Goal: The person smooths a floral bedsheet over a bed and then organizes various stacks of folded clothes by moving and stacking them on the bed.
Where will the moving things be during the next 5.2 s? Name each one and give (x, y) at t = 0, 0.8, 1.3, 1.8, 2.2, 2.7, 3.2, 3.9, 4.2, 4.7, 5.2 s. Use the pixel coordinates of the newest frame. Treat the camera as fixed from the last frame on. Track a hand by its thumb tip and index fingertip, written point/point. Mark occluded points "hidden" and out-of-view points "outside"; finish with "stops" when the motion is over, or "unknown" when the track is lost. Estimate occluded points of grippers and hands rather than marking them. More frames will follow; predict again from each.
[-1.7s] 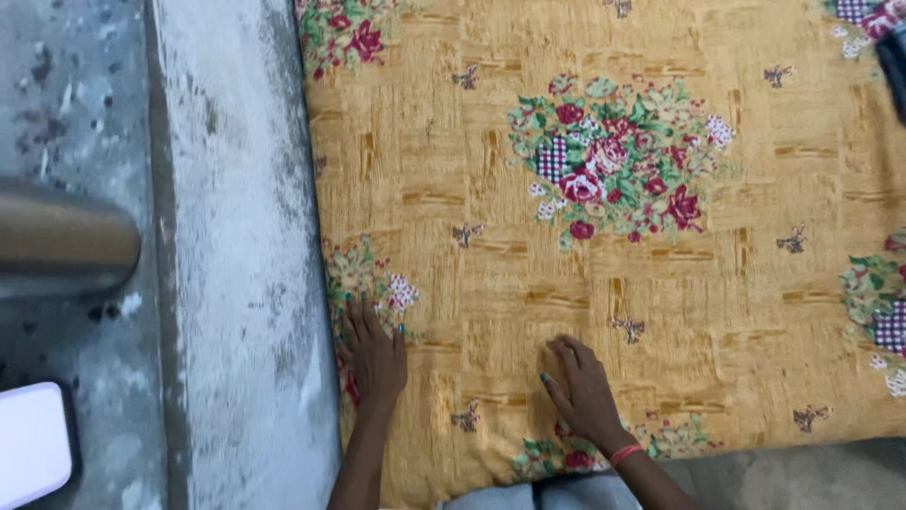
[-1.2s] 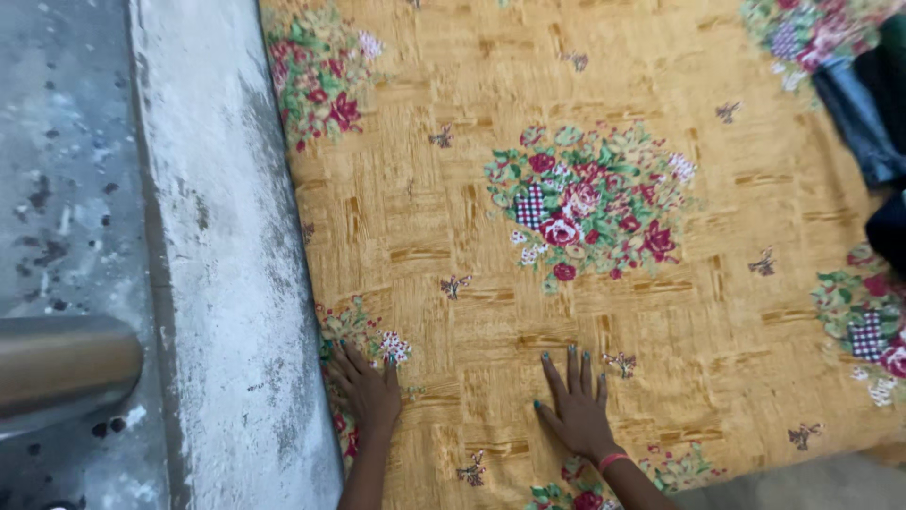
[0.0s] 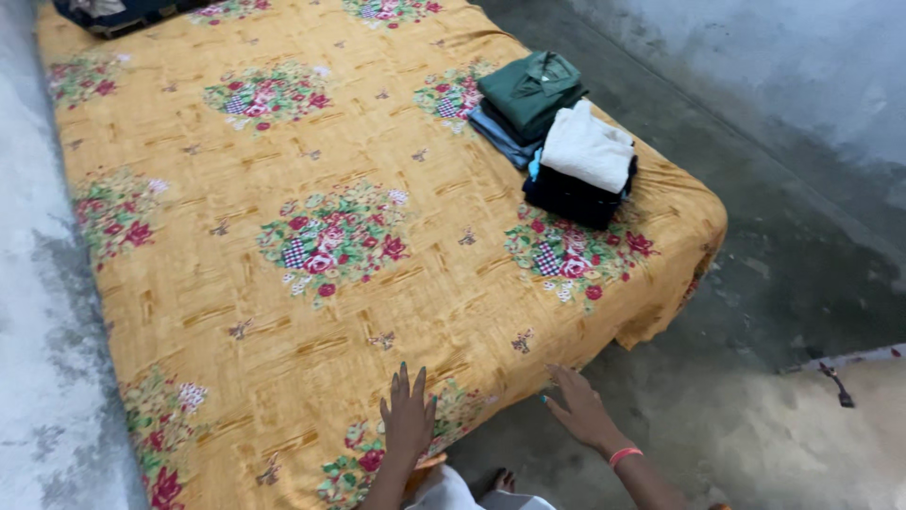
folded white garment: (587, 147) (587, 147) (587, 147) (599, 164) (623, 179) (631, 202) (579, 245) (365, 349) (281, 388) (155, 487) (141, 487)
left hand: (432, 400)/(420, 368) (542, 273)/(529, 249) (561, 230)/(550, 216) (560, 219)/(547, 217) (540, 198)/(546, 215) (593, 238)/(586, 241) (544, 254)/(536, 254) (338, 390)/(328, 383) (282, 434)/(266, 439) outside (169, 487)/outside
right hand: (549, 401)/(553, 365) (603, 272)/(605, 260) (615, 208)/(605, 217) (605, 215)/(602, 220) (643, 229)/(634, 232) (663, 210)/(640, 213) (601, 244)/(583, 246) (381, 302)/(369, 310) (284, 344)/(267, 353) (142, 437)/(119, 445) (167, 483)/(108, 487)

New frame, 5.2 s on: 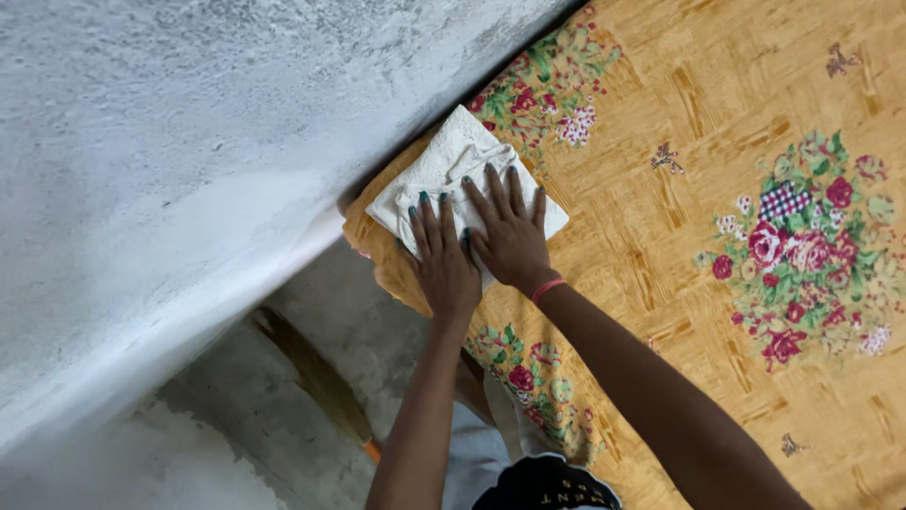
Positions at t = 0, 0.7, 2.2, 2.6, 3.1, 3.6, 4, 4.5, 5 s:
folded white garment: (464, 191) (479, 241) stops
folded black pants: outside outside outside outside outside outside outside (700, 451) (575, 307)
left hand: (467, 236)/(443, 198) (622, 344)/(632, 299) outside outside outside outside outside (702, 467)/(701, 413) (550, 320)/(524, 270)
right hand: (470, 231)/(468, 180) (638, 352)/(672, 314) outside outside outside outside outside outside (653, 358)/(665, 319)

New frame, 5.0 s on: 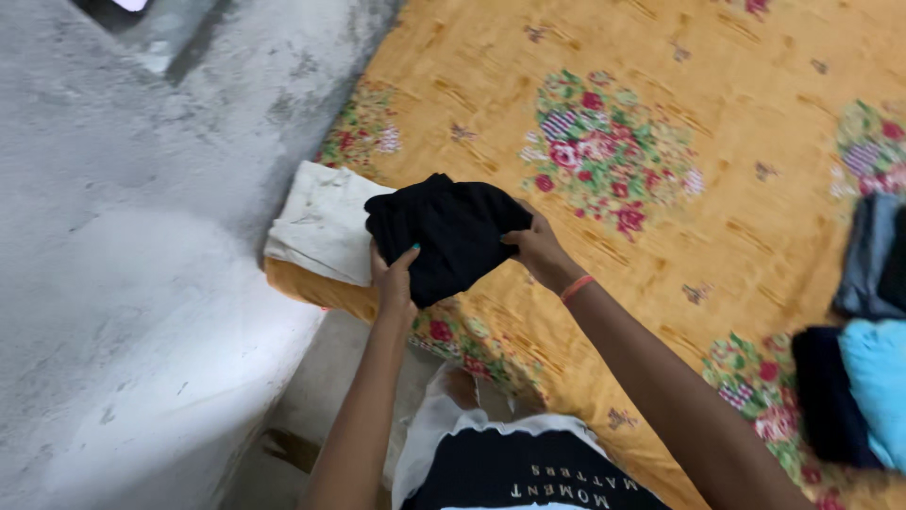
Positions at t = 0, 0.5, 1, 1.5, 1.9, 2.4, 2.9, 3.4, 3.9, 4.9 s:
folded black pants: (444, 235) (319, 204) (321, 203) (320, 210) stops
light blue sequined garment: (878, 385) (878, 385) (878, 385) (878, 385) (878, 385) (878, 385) (833, 395) (842, 404) (814, 429) (633, 315)
left hand: (419, 248)/(387, 226) (317, 237)/(286, 234) (332, 238)/(268, 231) (518, 249)/(512, 200) (674, 321)/(701, 278) (782, 406)/(808, 376) (765, 383)/(746, 363) (812, 366)/(790, 364) (798, 388)/(772, 380) (595, 297)/(598, 298)
right hand: (501, 233)/(495, 201) (364, 181)/(360, 141) (399, 205)/(391, 163) (536, 240)/(546, 200) (703, 318)/(725, 291) (815, 433)/(797, 417) (855, 475)/(806, 452) (857, 472)/(842, 466) (848, 490)/(831, 462) (686, 347)/(676, 322)

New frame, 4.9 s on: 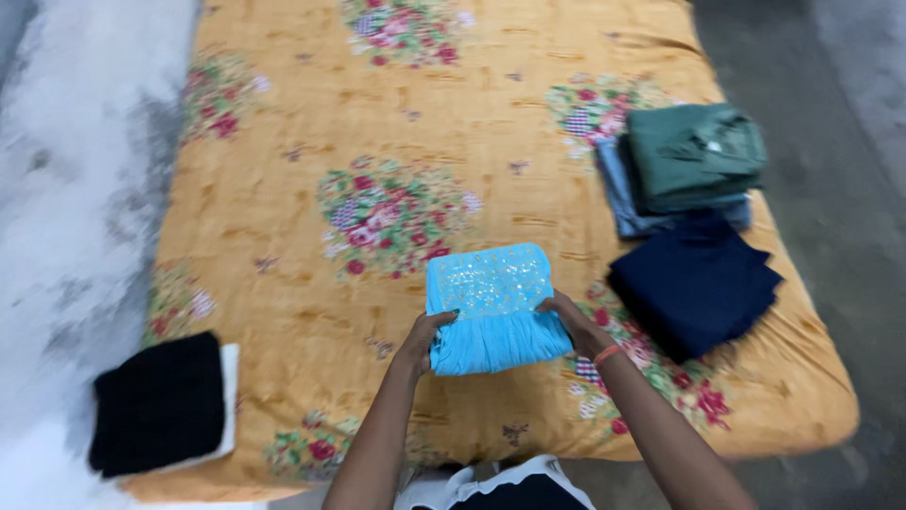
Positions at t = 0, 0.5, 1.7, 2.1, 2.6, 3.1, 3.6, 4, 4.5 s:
light blue sequined garment: (494, 309) (332, 294) (172, 289) stops
folded navy pants: (695, 282) (695, 282) (695, 282) (695, 282) (695, 282) (695, 282) (695, 282) (651, 293) (653, 295)
left hand: (455, 314)/(462, 313) (306, 324)/(314, 315) (216, 333)/(172, 328) (239, 361)/(220, 333) (387, 302)/(356, 259) (526, 301)/(516, 252) (595, 332)/(588, 290) (595, 326)/(584, 300) (624, 320)/(616, 324)
right hand: (539, 310)/(527, 294) (365, 266)/(358, 255) (235, 289)/(197, 264) (300, 295)/(272, 266) (384, 292)/(373, 252) (542, 283)/(553, 252) (648, 335)/(674, 310) (677, 329)/(679, 332) (679, 333)/(674, 342)

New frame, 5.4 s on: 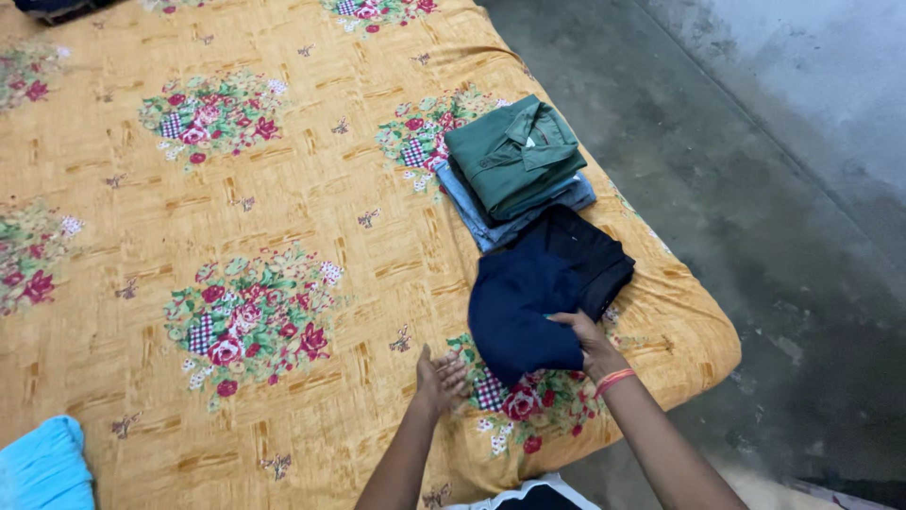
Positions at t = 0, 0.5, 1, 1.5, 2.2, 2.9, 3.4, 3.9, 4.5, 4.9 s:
folded navy pants: (524, 309) (432, 372) (305, 408) (76, 458) (25, 485) (12, 464) stops
black collared shirt: (587, 258) (587, 258) (587, 258) (587, 258) (587, 258) (587, 258) (587, 258) (587, 258) (549, 284) (545, 298)
left hand: (425, 343)/(459, 353) (320, 374)/(378, 349) (236, 444)/(264, 426) outside/(36, 496) outside (250, 369)/(213, 344) (383, 351)/(367, 315) (489, 342)/(481, 309) (503, 333)/(494, 305) (460, 298)/(478, 310)
right hand: (548, 318)/(537, 307) (464, 354)/(455, 359) (304, 390)/(305, 374) (63, 410)/(44, 401) (110, 413)/(88, 384) (257, 358)/(253, 322) (406, 336)/(410, 311) (550, 331)/(563, 315) (563, 330)/(567, 349) (570, 346)/(569, 350)

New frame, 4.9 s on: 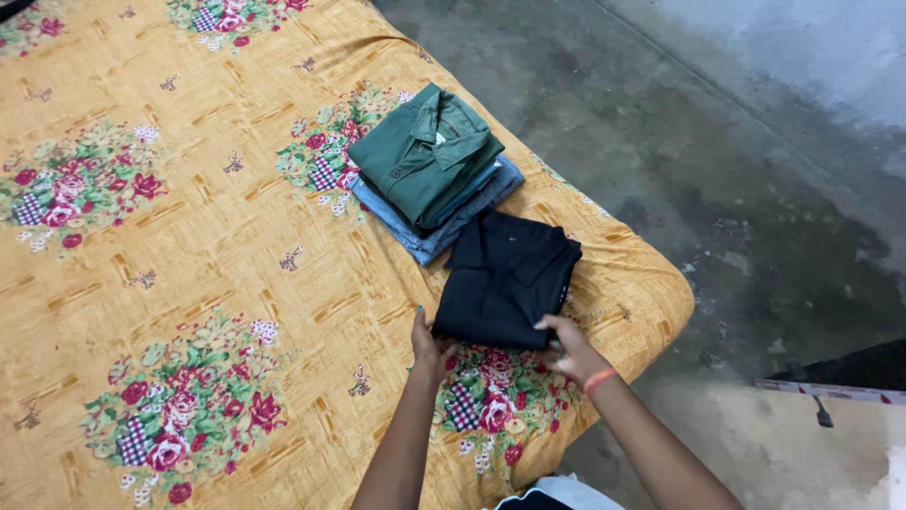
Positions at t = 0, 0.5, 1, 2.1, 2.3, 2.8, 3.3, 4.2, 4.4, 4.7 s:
black collared shirt: (505, 280) (516, 314) (478, 334) outside outside outside outside stops
left hand: (421, 308)/(443, 314) (480, 330)/(479, 316) (437, 363)/(433, 336) outside outside outside outside (221, 504)/(173, 476) (275, 462)/(237, 427) (356, 411)/(328, 370)
right hand: (541, 326)/(541, 329) (556, 327)/(540, 335) (522, 352)/(519, 310) outside outside outside outside (241, 479)/(241, 447) (300, 432)/(300, 409) (371, 384)/(369, 364)

